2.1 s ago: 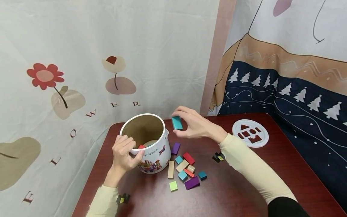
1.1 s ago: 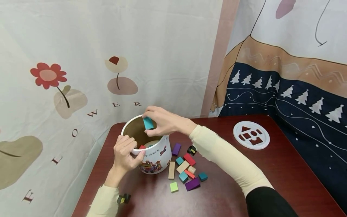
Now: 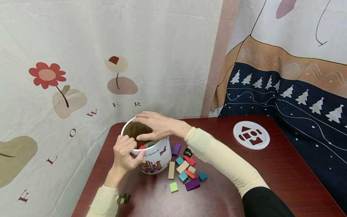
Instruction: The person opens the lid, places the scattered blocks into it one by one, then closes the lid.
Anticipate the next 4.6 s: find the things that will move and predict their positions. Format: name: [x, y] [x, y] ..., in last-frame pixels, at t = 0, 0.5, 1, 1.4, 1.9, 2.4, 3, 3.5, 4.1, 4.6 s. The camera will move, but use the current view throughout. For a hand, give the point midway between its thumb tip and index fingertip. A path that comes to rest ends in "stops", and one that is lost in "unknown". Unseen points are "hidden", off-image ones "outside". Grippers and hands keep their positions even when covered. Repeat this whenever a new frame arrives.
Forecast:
purple rectangular block: [176, 149] [176, 149] [176, 149] [176, 149] [176, 149] [176, 149] [176, 149] [177, 150] [177, 149] [181, 141]
right hand: [130, 130] [132, 130] [149, 127] [166, 128] [174, 136] [171, 143] [170, 150] [172, 152] [172, 151] [175, 143]

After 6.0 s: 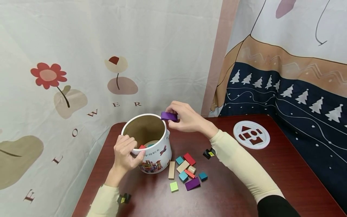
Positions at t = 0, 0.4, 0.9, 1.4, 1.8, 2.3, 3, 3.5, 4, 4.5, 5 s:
purple rectangular block: [169, 116] [155, 119] [147, 123] [145, 145] hidden hidden hidden hidden hidden hidden hidden
right hand: [163, 118] [150, 121] [140, 125] [136, 127] [133, 129] [134, 129] [160, 134] [180, 144] [192, 163] [194, 175] [194, 179]

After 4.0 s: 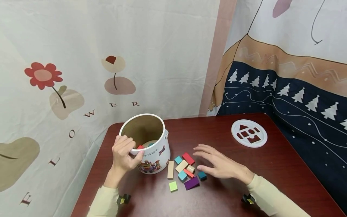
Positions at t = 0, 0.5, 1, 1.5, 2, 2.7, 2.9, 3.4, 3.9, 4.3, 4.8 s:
dark teal square block: [202, 176] [202, 176] [202, 176] [202, 176] [203, 174] [203, 162] [201, 155] [189, 137] [171, 128] [156, 126] [147, 127]
right hand: [191, 163] [193, 175] [193, 179] [194, 179] [196, 177] [197, 165] [195, 158] [184, 140] [165, 130] [150, 128] [141, 129]

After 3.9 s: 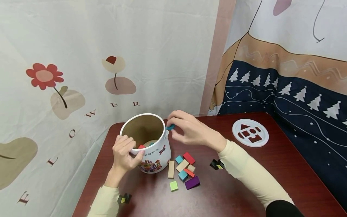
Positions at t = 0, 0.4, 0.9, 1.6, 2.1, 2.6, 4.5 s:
dark teal square block: [170, 128] [155, 125] [146, 127] hidden hidden hidden hidden
right hand: [165, 130] [150, 128] [141, 129] [134, 130] [131, 130] [137, 131] [186, 171]

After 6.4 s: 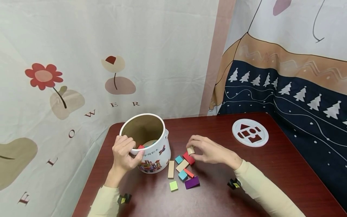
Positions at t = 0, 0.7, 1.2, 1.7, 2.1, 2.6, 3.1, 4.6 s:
small natural wood cube: [191, 150] [177, 131] [163, 125] [150, 123] [145, 124] [144, 129] hidden hidden
right hand: [185, 154] [170, 134] [156, 127] [144, 125] [138, 126] [136, 127] [134, 128] [164, 133]

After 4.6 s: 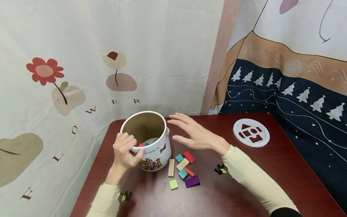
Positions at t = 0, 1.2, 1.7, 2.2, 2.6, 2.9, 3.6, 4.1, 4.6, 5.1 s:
red rectangular block: [189, 157] [189, 157] [190, 158] [191, 159] [192, 159] [192, 160] [196, 151] [195, 137] [188, 128] [172, 124]
right hand: [166, 132] [182, 159] [182, 160] [183, 160] [184, 161] [184, 162] [186, 153] [185, 140] [177, 130] [161, 126]

